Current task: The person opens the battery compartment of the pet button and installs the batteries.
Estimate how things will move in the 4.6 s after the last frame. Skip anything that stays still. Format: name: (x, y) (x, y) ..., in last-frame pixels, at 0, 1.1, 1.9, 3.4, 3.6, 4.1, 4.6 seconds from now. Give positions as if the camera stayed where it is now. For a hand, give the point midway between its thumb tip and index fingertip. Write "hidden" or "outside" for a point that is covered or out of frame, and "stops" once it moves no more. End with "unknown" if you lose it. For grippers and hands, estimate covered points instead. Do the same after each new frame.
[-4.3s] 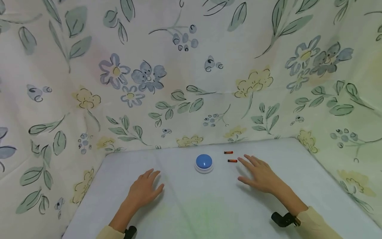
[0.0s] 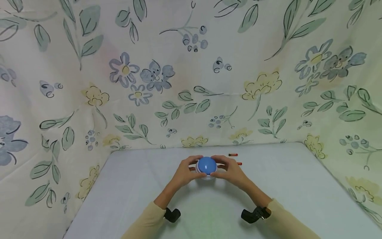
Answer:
blue and white pet button: (207, 166) (206, 173) (207, 170) (206, 172) (207, 172) (208, 174) (208, 176)
left hand: (204, 166) (206, 172) (204, 170) (206, 171) (206, 171) (204, 174) (203, 178)
right hand: (211, 167) (211, 175) (211, 172) (209, 173) (209, 174) (209, 176) (209, 177)

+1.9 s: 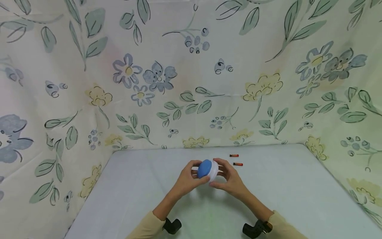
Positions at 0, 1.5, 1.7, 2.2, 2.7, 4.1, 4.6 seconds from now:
blue and white pet button: (208, 171) (207, 172) (208, 172) (209, 174) (209, 176) (208, 181) (210, 180)
white battery cover: hidden hidden hidden (209, 177) (208, 180) (208, 185) (210, 184)
left hand: (205, 171) (207, 171) (207, 171) (205, 174) (204, 178) (203, 182) (206, 182)
right hand: (212, 172) (210, 174) (210, 174) (210, 176) (210, 177) (208, 182) (207, 181)

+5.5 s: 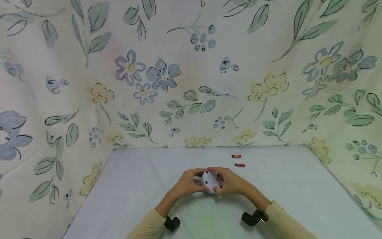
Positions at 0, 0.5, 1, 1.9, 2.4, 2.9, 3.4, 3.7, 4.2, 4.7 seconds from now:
white battery cover: (212, 184) (213, 180) (215, 180) (219, 175) (226, 175) (243, 183) (245, 195) stops
right hand: (209, 180) (211, 180) (212, 181) (218, 177) (228, 177) (242, 185) (249, 190) (253, 181) (253, 160) (241, 154)

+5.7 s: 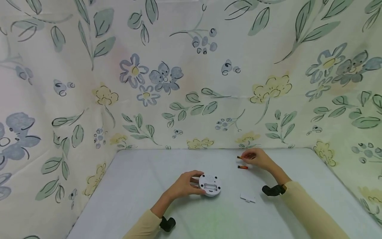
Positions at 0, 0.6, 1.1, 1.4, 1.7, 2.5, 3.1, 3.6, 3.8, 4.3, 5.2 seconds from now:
orange and black battery: (241, 158) (236, 164) (225, 174) (218, 179) (216, 185) (209, 186) stops
right hand: (243, 160) (238, 166) (227, 177) (221, 180) (218, 184) (211, 188) (214, 180) (212, 181) (211, 180) (212, 181) (233, 179)

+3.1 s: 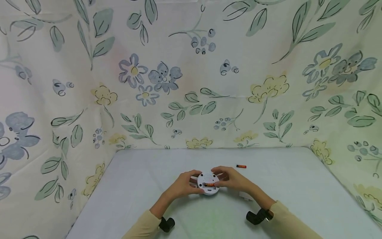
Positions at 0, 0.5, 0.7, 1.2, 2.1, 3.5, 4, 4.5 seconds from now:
right hand: (213, 179) (211, 180) (210, 179) (211, 180) (232, 178) (242, 169) stops

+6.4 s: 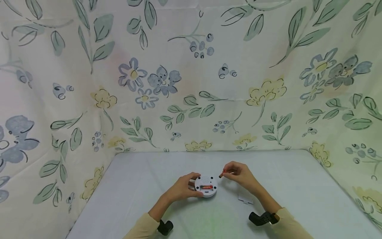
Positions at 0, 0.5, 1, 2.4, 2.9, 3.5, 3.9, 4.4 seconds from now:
orange and black battery: (223, 174) (220, 176) (216, 177) (201, 187) (205, 188) stops
right hand: (224, 174) (219, 174) (215, 175) (200, 188) (204, 186) (203, 193) (204, 196) (209, 185)

